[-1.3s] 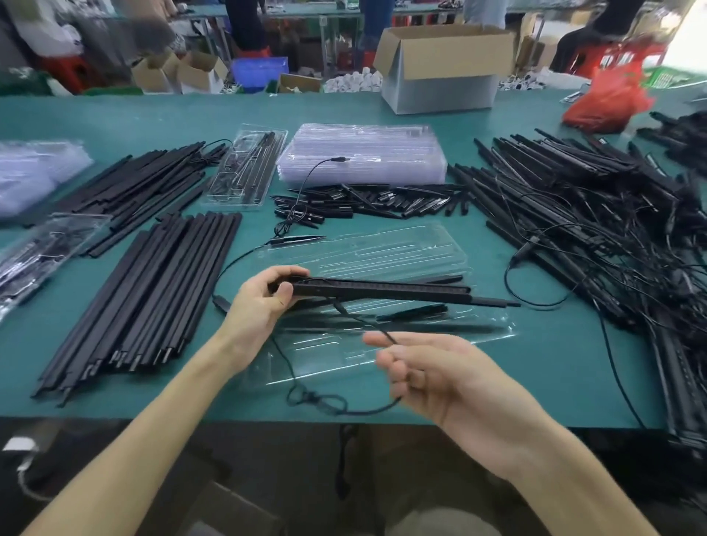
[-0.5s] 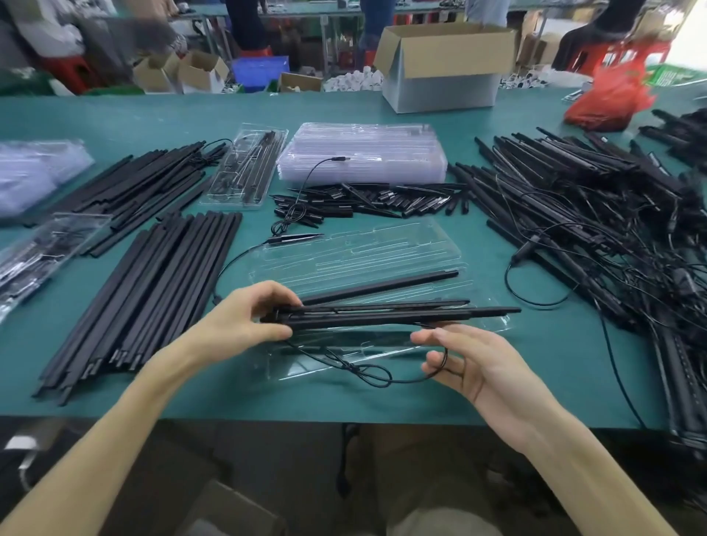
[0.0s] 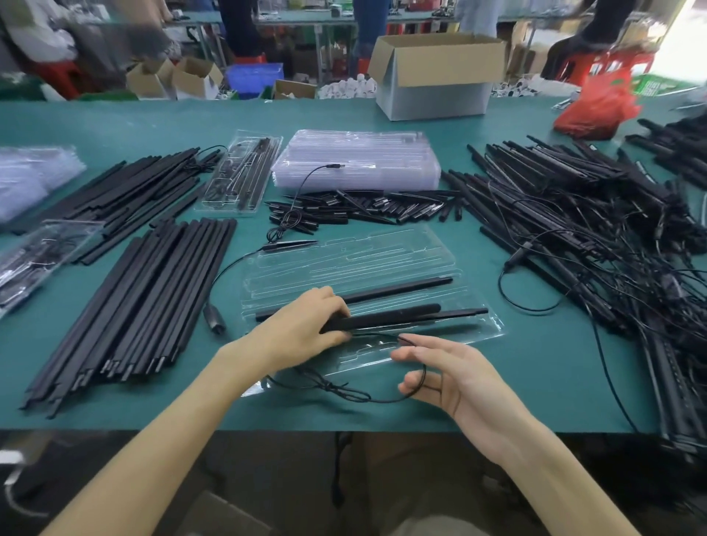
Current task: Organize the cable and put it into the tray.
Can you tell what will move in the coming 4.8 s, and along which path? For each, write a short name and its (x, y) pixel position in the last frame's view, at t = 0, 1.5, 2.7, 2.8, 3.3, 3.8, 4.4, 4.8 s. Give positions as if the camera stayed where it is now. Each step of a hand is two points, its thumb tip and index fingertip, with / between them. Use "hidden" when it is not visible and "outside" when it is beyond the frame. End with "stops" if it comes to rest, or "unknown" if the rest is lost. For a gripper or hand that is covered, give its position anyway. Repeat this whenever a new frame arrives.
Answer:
black light bars with attached cable: (370, 320) (365, 318) (372, 301) (372, 299) (352, 262) (339, 257) (374, 300) (373, 309)
left hand: (351, 333)/(350, 314) (350, 322)/(346, 309) (333, 320)/(327, 315) (333, 322)/(327, 317) (316, 286)/(315, 284) (307, 277)/(308, 277) (328, 328)/(326, 320) (339, 335)/(334, 327)
right hand: (412, 350)/(400, 335) (416, 327)/(404, 316) (433, 296)/(426, 283) (434, 299)/(425, 283) (424, 287)/(419, 280) (423, 277)/(416, 270) (470, 250)/(439, 265) (458, 287)/(446, 279)

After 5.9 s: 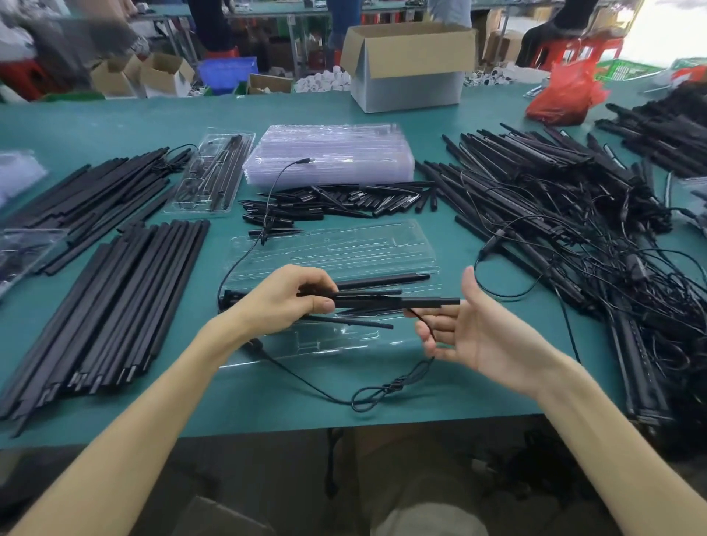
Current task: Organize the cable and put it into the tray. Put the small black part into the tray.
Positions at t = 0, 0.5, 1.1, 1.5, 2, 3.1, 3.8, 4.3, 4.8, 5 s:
black light bars with attached cable: (342, 302) (344, 303) (338, 307) (330, 314) (328, 300) (318, 305) (310, 305) (315, 307) (334, 304) (327, 304)
left hand: (332, 305)/(336, 299) (334, 307)/(335, 300) (333, 311)/(333, 304) (324, 306)/(325, 291) (280, 309)/(278, 295) (233, 305)/(235, 300) (209, 303)/(216, 300) (239, 312)/(225, 301) (339, 301)/(342, 289) (340, 307)/(342, 291)
right hand: (456, 271)/(409, 322) (453, 293)/(440, 290) (436, 303)/(442, 292) (422, 294)/(425, 287) (412, 299)/(410, 291) stops

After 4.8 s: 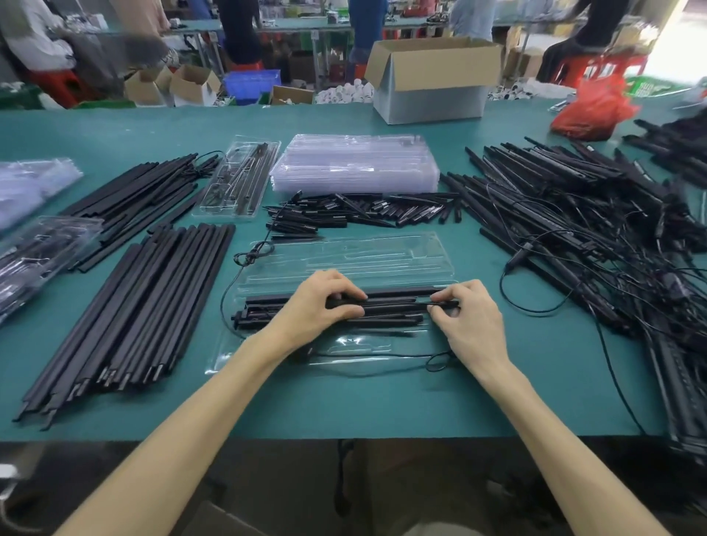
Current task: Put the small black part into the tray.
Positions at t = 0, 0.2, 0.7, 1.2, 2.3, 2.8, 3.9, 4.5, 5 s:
black light bars with attached cable: (356, 313) (349, 313) (352, 302) (356, 303) (343, 299) (354, 305) stops
left hand: (361, 310)/(365, 298) (362, 316)/(364, 301) (372, 301)/(369, 290) (375, 300)/(372, 289) (415, 336)/(410, 327) (305, 340)/(310, 331) (368, 324)/(366, 324) (356, 326)/(365, 323) (359, 336)/(364, 325)
right hand: (432, 305)/(431, 304) (433, 307)/(432, 304) (431, 286)/(433, 295) (429, 312)/(438, 311) (446, 301)/(439, 299) stops

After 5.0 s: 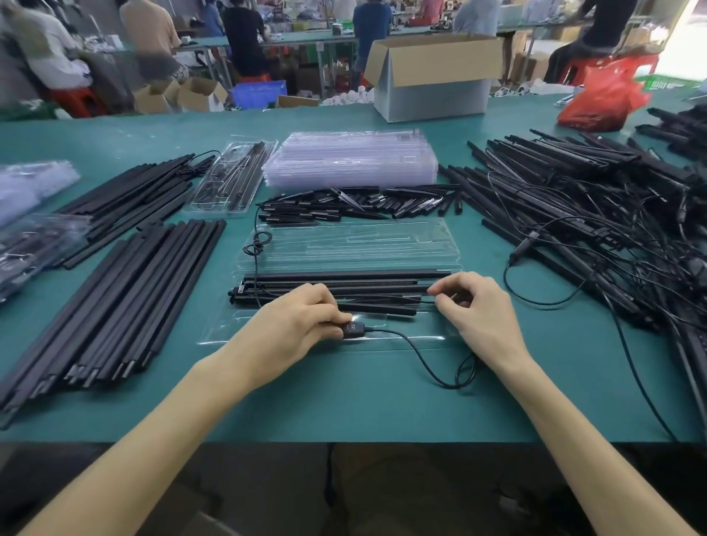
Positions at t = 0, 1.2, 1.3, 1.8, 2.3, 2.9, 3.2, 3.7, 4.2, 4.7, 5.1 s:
black light bars with attached cable: (340, 295) (344, 299) (357, 297) (344, 296) (340, 299) stops
left hand: (344, 329)/(349, 317) (351, 323)/(351, 319) (364, 314)/(362, 310) (394, 291)/(396, 274) (395, 291)/(395, 274) (391, 283)/(398, 274) (410, 288)/(401, 279) (417, 311)/(399, 277) (416, 314)/(398, 276) (407, 290)/(402, 289) (396, 299)/(391, 296)
right hand: (440, 297)/(432, 297) (438, 302)/(430, 301) (439, 304)/(431, 301) (441, 308)/(430, 305) (494, 336)/(483, 325) (433, 328)/(443, 327) (428, 330)/(443, 320) (428, 302)/(431, 326) (412, 313)/(431, 278) (417, 313)/(429, 292) (425, 314)/(435, 320)

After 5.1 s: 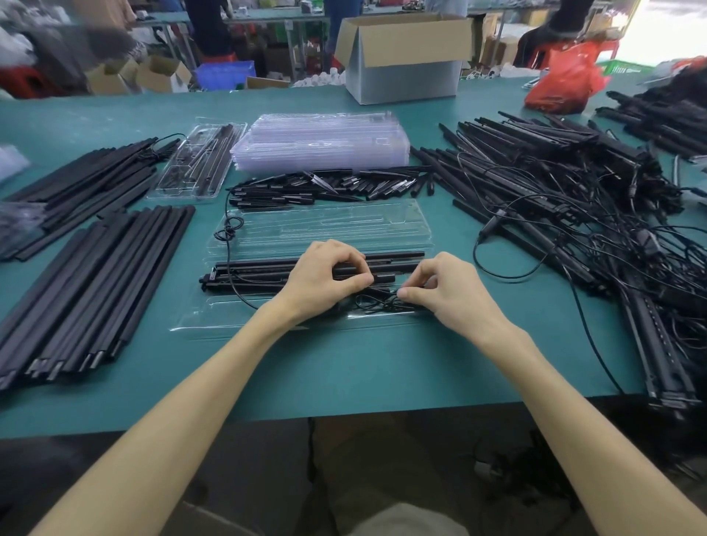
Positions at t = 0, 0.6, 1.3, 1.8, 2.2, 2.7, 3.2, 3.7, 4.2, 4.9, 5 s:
clear plastic tray with hinged lid: (315, 267) (315, 267) (315, 267) (315, 267) (315, 267) (315, 267) (315, 267) (315, 267) (315, 256) (311, 271) (313, 285)
left hand: (370, 277)/(365, 275) (378, 279)/(361, 277) (390, 304)/(362, 284) (383, 287)/(363, 282) (252, 232)/(246, 230) (188, 252)/(191, 221) (173, 278)/(199, 249) (194, 252)/(201, 234) (219, 209)/(219, 201) (192, 179)/(202, 241) (232, 224)/(219, 256)
right hand: (399, 291)/(408, 296) (397, 291)/(407, 294) (397, 289)/(405, 296) (392, 322)/(412, 304) (397, 321)/(415, 296) (402, 319)/(415, 293) stops

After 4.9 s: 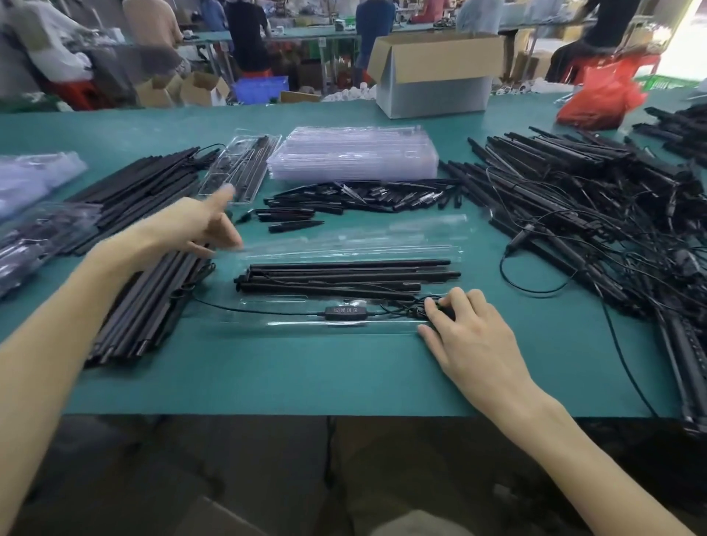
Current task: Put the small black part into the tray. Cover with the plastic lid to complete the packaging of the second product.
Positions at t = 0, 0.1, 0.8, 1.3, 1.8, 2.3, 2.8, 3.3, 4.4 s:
clear plastic tray with hinged lid: (345, 276) (346, 289) (357, 290) (356, 291) (354, 291) (345, 286) (344, 291) (347, 292) (356, 292)
left hand: (236, 188)/(240, 245) (269, 231)/(254, 259) (367, 283)/(372, 256) (364, 283)/(373, 258) (375, 326)/(374, 263) (370, 261)/(369, 258) (369, 270)/(371, 260) (366, 285)/(373, 267) (377, 317)/(376, 269)
right hand: (429, 327)/(441, 303) (429, 326)/(441, 302) (427, 336)/(439, 309) (444, 337)/(442, 304) (414, 318)/(427, 284) (381, 293)/(391, 274) (389, 297)/(391, 294) (390, 305)/(389, 284) (419, 341)/(410, 299)

